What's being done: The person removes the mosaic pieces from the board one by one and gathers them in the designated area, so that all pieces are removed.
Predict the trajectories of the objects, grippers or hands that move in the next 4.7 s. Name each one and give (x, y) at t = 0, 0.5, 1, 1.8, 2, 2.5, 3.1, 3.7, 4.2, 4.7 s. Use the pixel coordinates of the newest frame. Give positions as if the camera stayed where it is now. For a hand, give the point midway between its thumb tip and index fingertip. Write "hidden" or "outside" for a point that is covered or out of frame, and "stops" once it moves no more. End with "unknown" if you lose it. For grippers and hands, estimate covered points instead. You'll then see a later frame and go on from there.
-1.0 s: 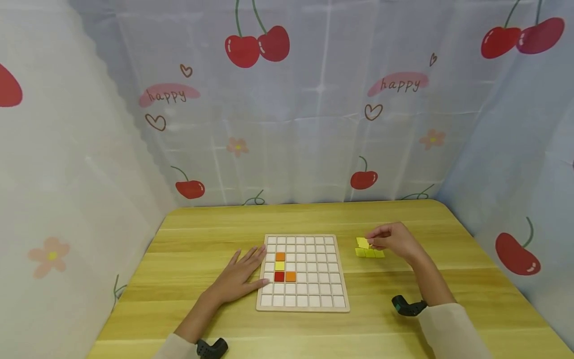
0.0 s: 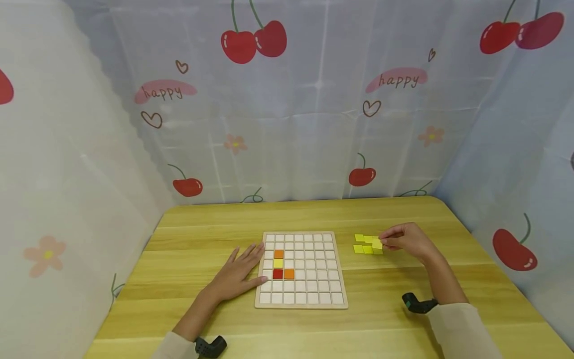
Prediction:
pale yellow square tile: (377, 243) (383, 244) (390, 246) (389, 249) stops
right hand: (383, 240) (389, 240) (396, 242) (395, 245) (395, 246) (394, 246) (393, 246) (391, 240) (384, 236) (374, 237)

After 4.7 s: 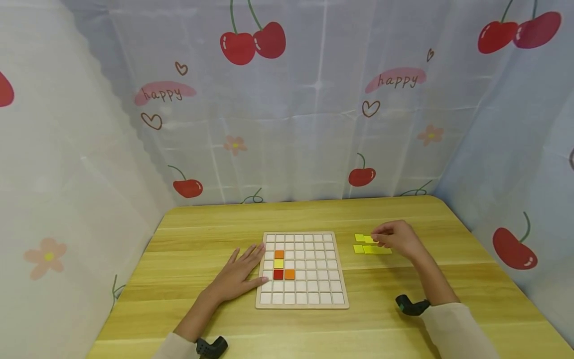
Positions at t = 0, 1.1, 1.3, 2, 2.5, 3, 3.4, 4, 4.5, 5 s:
right hand: (375, 236) (348, 248) (341, 252) (313, 263) (298, 268) (293, 271) (294, 272) (294, 271) (294, 271) (297, 266)

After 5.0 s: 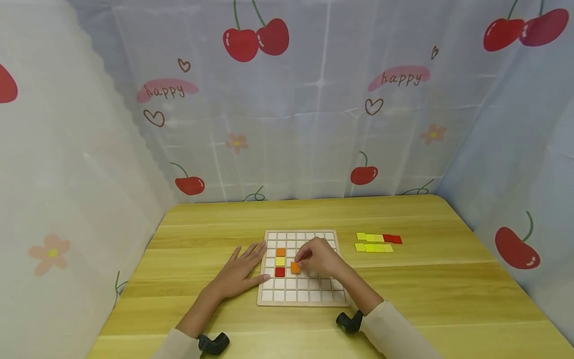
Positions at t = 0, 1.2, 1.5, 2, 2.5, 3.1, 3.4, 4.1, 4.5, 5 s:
orange square tile: (295, 268) (319, 250) (327, 246) (341, 239) (351, 236) (364, 233) (371, 232) (387, 238) (395, 240) (399, 240)
right hand: (299, 264) (324, 247) (334, 242) (347, 235) (357, 232) (369, 229) (375, 228) (391, 234) (400, 236) (404, 237)

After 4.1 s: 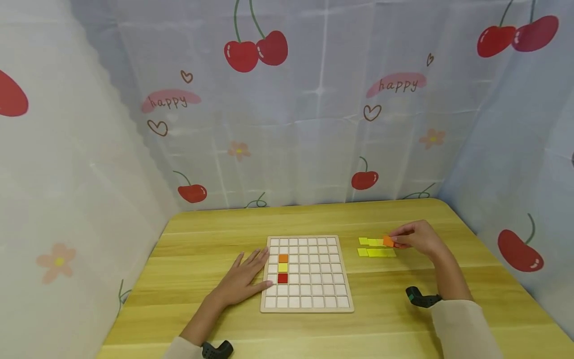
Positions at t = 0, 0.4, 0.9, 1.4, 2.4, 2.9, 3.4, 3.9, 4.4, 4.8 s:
orange square tile: (388, 241) (397, 244) (400, 244) (402, 247) (401, 252) stops
right hand: (393, 238) (401, 240) (406, 241) (408, 244) (408, 248) (407, 247) (407, 248) (399, 240) (382, 237) (368, 239)

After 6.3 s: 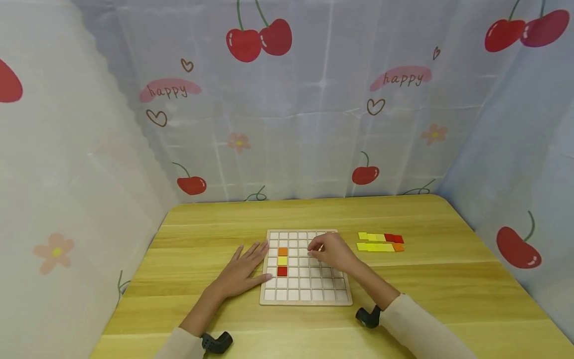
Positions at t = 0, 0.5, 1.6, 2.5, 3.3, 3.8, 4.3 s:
orange square tile: (283, 251) (283, 251) (283, 251) (282, 252) (288, 251) (299, 252) (308, 253)
right hand: (310, 253) (296, 253) (289, 251) (286, 250) (292, 247) (303, 249) (312, 251)

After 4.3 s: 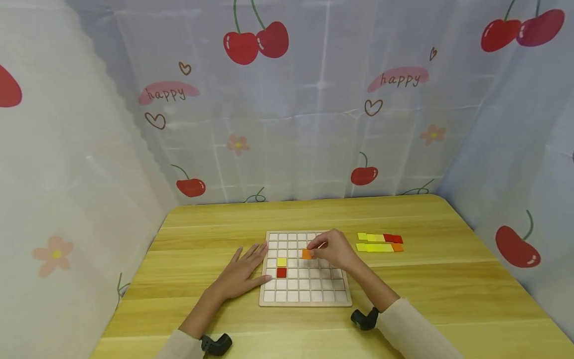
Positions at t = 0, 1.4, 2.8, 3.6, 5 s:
orange square tile: (307, 254) (337, 256) (363, 250) (364, 257) (362, 260)
right hand: (311, 252) (343, 253) (368, 247) (369, 254) (367, 249)

